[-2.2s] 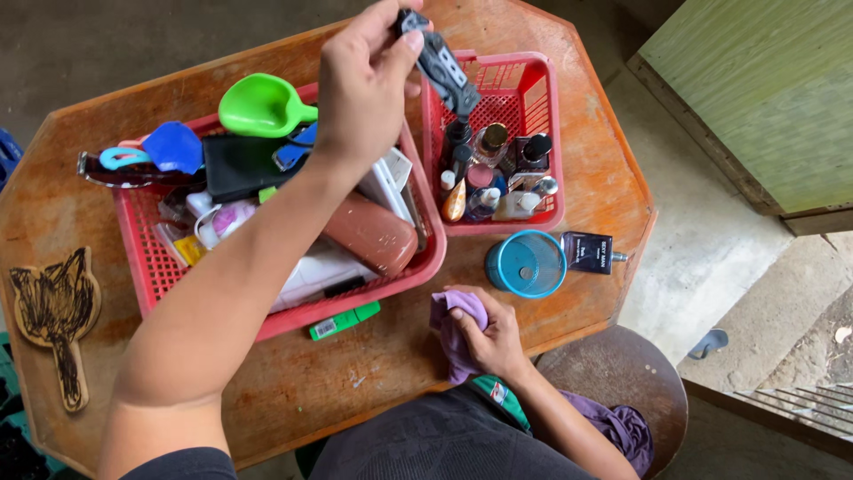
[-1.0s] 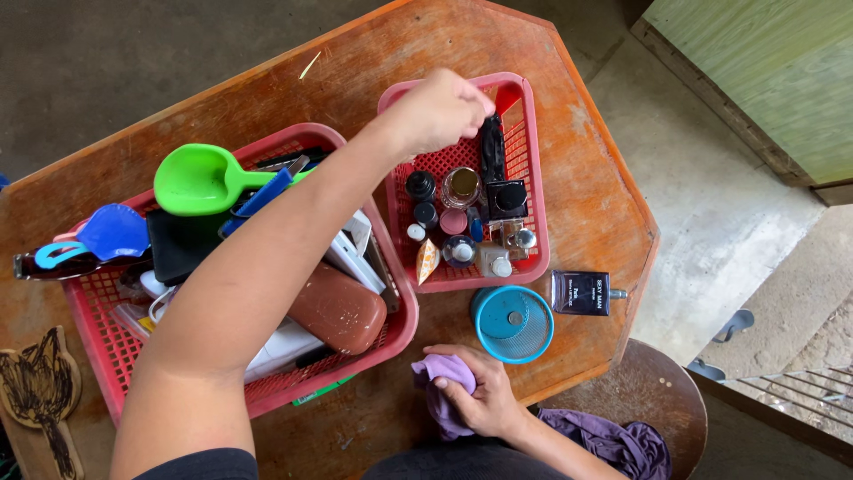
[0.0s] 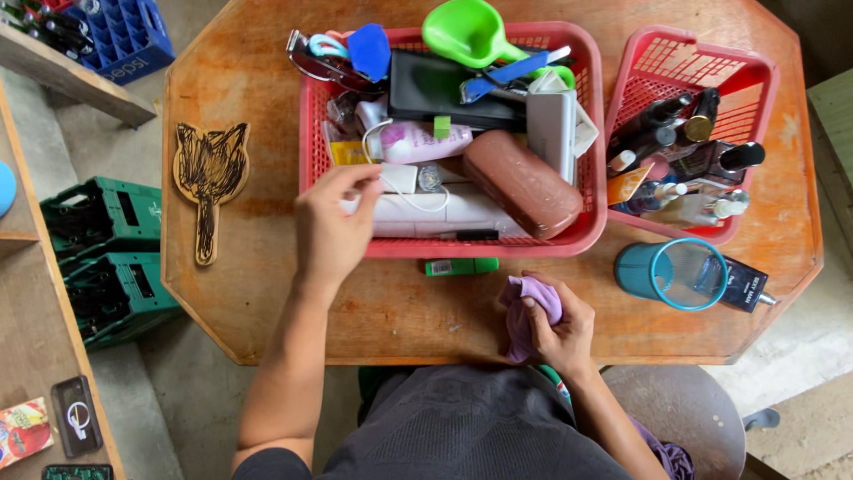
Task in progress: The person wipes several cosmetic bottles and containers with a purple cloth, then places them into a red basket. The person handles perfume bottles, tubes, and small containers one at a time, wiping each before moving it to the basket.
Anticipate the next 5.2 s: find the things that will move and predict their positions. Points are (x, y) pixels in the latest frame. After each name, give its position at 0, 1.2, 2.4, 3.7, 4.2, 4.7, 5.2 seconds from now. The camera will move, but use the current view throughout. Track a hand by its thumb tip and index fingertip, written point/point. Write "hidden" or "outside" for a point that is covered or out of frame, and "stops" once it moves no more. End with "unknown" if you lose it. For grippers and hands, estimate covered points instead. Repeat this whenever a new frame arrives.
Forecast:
small grey stone-like piece: (429, 176) (527, 259) (767, 261) (784, 270) stops
green highlighter: (461, 267) (461, 267) (461, 267) (452, 272) (499, 287) (519, 283) (731, 275)
left hand: (380, 183)/(376, 166) (516, 273)/(518, 258) (614, 312)/(629, 285) (439, 291)/(440, 267) (483, 293)/(485, 276) (522, 294)/(521, 270) (582, 295)/(585, 246)
right hand: (528, 298)/(530, 277) (532, 298)/(574, 266) (709, 265)/(807, 245) (476, 289)/(468, 266) (525, 295)/(527, 276) (553, 299)/(558, 274) (726, 279)/(797, 260)

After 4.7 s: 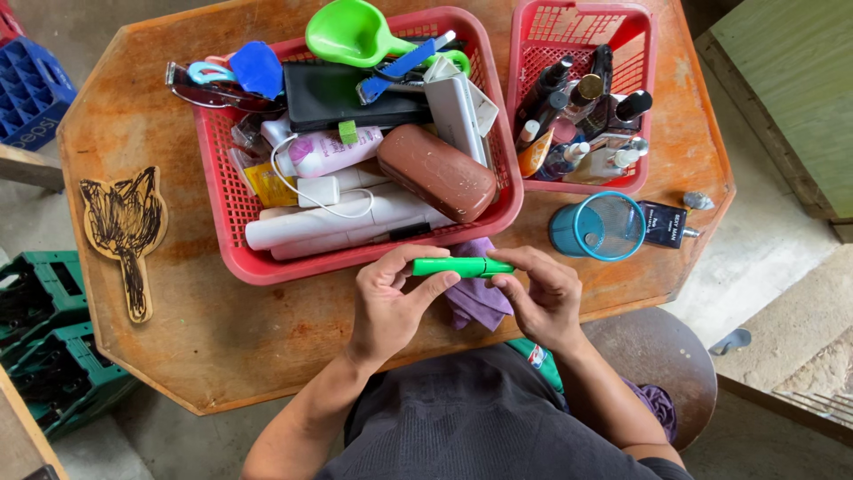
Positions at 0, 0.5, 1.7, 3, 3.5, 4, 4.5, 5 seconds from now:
green highlighter: (461, 267) (653, 213) (614, 209) stops
small green cube: (348, 132) (348, 132) (348, 132) (483, 266) (721, 205) (680, 165) stops
left hand: (456, 278)/(450, 255) (509, 266)/(500, 219) (381, 179)/(368, 170) (482, 271)/(479, 254) (492, 264)/(489, 268) (504, 264)/(502, 266) (441, 249)/(424, 280) (364, 157)/(348, 149)
right hand: (491, 275)/(490, 251) (640, 219)/(694, 188) (469, 266)/(462, 251) (478, 268)/(478, 237) (711, 208)/(739, 195) (723, 196)/(736, 178) (548, 266)/(548, 266) (481, 263)/(486, 261)

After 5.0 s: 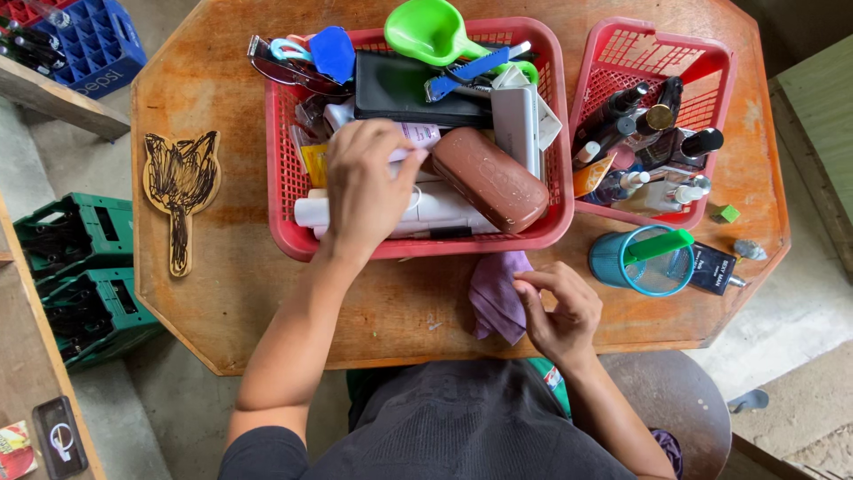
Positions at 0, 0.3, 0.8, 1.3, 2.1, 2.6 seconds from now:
blue razor-like tool with silver tip: (476, 69) (474, 69) (436, 125) (456, 190) (535, 258) (547, 256)
left hand: (420, 155)/(407, 145) (458, 128)/(451, 96) (428, 157)/(406, 165) (434, 221)/(409, 236) (476, 167)/(455, 122) (460, 140)/(449, 129)
right hand: (517, 278)/(522, 276) (509, 283)/(513, 278) (512, 277)/(516, 274) (508, 268)/(528, 245) (540, 250)/(541, 229) (542, 249)/(544, 226)

